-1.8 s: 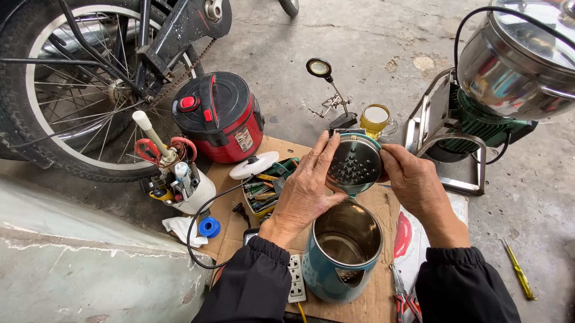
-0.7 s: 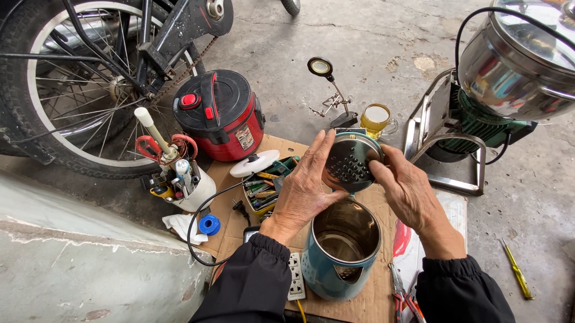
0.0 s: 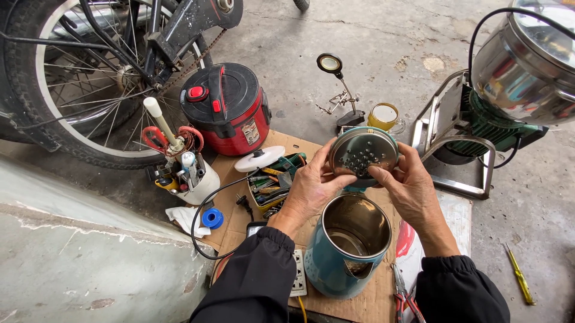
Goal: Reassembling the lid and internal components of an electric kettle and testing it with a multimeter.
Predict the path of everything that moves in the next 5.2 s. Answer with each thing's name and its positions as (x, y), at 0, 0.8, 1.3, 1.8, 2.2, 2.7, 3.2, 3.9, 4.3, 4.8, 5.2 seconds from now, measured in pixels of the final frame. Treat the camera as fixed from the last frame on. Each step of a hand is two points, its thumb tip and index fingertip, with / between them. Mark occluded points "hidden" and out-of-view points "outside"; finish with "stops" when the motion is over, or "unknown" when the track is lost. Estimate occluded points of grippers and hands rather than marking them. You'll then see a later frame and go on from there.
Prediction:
light blue electric kettle with hinged lid: (349, 235) (349, 239) (359, 241) (372, 263) (375, 282) (390, 295) (402, 286) (398, 286) (402, 287) (406, 287) (395, 285)
left hand: (354, 180)/(334, 138) (350, 192)/(348, 169) (357, 199)/(350, 179) (372, 208)/(366, 189) (375, 242)/(379, 215) (394, 254)/(399, 219) (393, 238)/(396, 211) (393, 234)/(393, 217) (395, 236)/(396, 220) (394, 238)/(395, 222) (386, 243)/(389, 222)
right hand: (372, 169)/(387, 142) (374, 172)/(379, 159) (372, 187)/(378, 167) (376, 213)/(380, 186) (394, 246)/(415, 192) (441, 250)/(438, 218) (371, 240)/(439, 215) (357, 239)/(435, 217) (357, 238)/(439, 221) (357, 239)/(445, 224) (348, 248)/(428, 230)

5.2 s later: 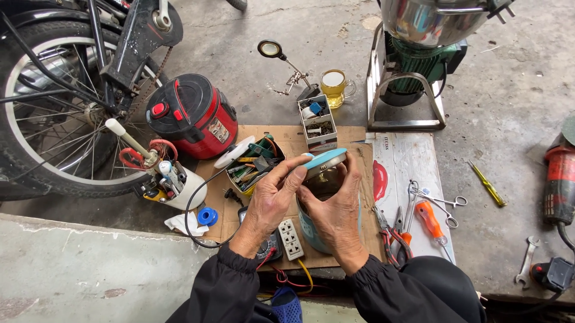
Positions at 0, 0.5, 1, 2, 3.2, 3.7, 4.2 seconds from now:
light blue electric kettle with hinged lid: (328, 203) (314, 200) (317, 201) (320, 205) (320, 210) (323, 210) (314, 212)
left hand: (304, 171)/(310, 157) (309, 183)/(305, 157) (316, 202)/(309, 169) (318, 187)/(310, 164) (327, 221)/(295, 164) (323, 210)/(312, 160) (322, 232)/(330, 162)
right hand: (290, 189)/(344, 154) (313, 190)/(333, 155) (343, 193)/(338, 166) (356, 184)/(347, 178) (336, 193)/(350, 184) (342, 225)/(356, 205) (352, 195)/(335, 179)

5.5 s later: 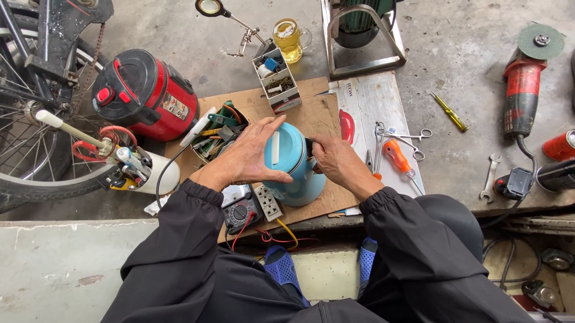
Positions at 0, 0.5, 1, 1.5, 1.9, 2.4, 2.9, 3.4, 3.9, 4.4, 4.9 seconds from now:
light blue electric kettle with hinged lid: (293, 163) (295, 163) (293, 159) (293, 160) (292, 161) (281, 164) (281, 166) (287, 164) (270, 171) (264, 168) (264, 147)
left hand: (292, 181)/(284, 114) (292, 184)/(284, 118) (291, 179)/(280, 109) (290, 179)/(281, 111) (291, 180)/(281, 114) (230, 141)/(236, 143) (304, 167)/(282, 113) (308, 166)/(289, 110) (215, 107)/(227, 106) (199, 102)/(213, 96) (262, 181)/(257, 173)
right hand: (312, 146)/(303, 152) (310, 144)/(302, 148) (312, 143)/(304, 151) (311, 141)/(304, 150) (309, 142)/(303, 150) (318, 148)/(308, 153) (321, 163)/(315, 162) (321, 163)/(318, 162) (302, 190)/(313, 171) (293, 203)/(321, 181) (296, 178)/(288, 166)

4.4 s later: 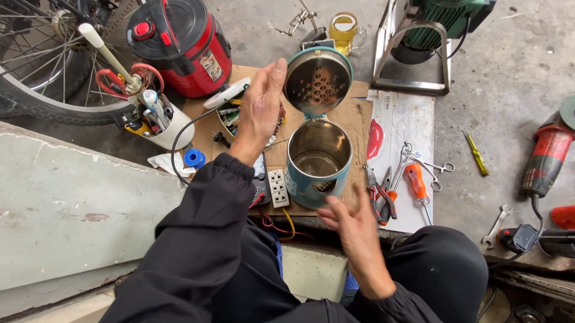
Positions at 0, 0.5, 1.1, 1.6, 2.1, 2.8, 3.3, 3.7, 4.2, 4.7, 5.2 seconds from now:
light blue electric kettle with hinged lid: (317, 156) (317, 135) (319, 135) (320, 134) (319, 133) (316, 146) (325, 157) (327, 168) (324, 163) (326, 161) (338, 148)
left hand: (280, 70)/(283, 68) (305, 168)/(302, 159) (311, 168)/(297, 162) (312, 168)/(299, 162) (311, 168)/(299, 162) (279, 123)/(282, 126) (326, 41)/(337, 38) (317, 119)/(325, 109) (329, 157)/(314, 117) (321, 124)/(302, 99) (337, 122)/(306, 100)
right hand: (332, 199)/(357, 184) (340, 175)/(333, 161) (328, 178)/(330, 164) (325, 177)/(327, 165) (324, 173)/(327, 165) (382, 133)/(381, 119) (310, 197)/(360, 153) (324, 194)/(362, 157) (321, 193)/(362, 156) (316, 192)/(361, 156) (358, 161)/(375, 134)

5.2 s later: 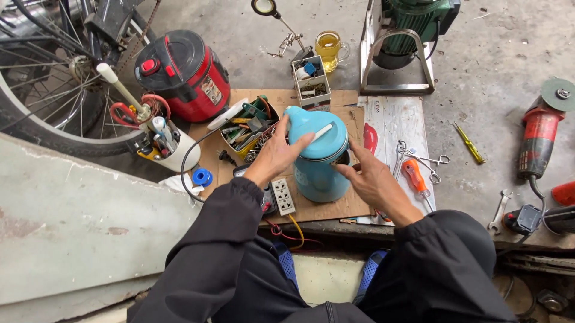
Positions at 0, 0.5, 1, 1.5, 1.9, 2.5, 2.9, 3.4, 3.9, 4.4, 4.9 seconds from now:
left hand: (313, 131)/(287, 115) (320, 134)/(308, 112) (318, 133)/(307, 113) (322, 134)/(302, 113) (328, 142)/(301, 112) (317, 124)/(291, 103) (332, 146)/(314, 112) (317, 137)/(312, 108) (315, 133)/(312, 107) (324, 146)/(300, 110) (326, 160)/(300, 108)

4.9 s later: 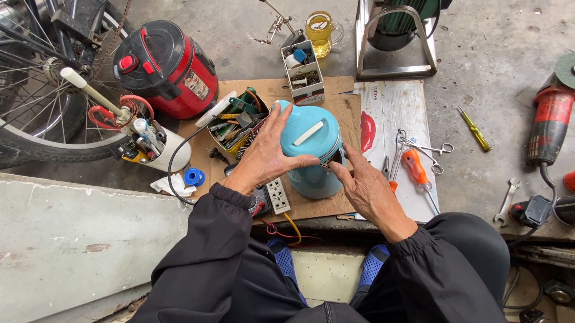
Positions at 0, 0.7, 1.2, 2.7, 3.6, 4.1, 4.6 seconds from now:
left hand: (321, 160)/(291, 104) (317, 143)/(307, 105) (294, 115)/(283, 91) (309, 123)/(305, 96) (294, 114)/(293, 86) (287, 110)/(291, 79) (245, 101)/(261, 75)
right hand: (335, 164)/(348, 146) (329, 166)/(342, 146) (334, 163)/(341, 146) (350, 140)/(348, 119) (348, 148)/(349, 124) (349, 147)/(351, 124) (291, 155)/(280, 120)

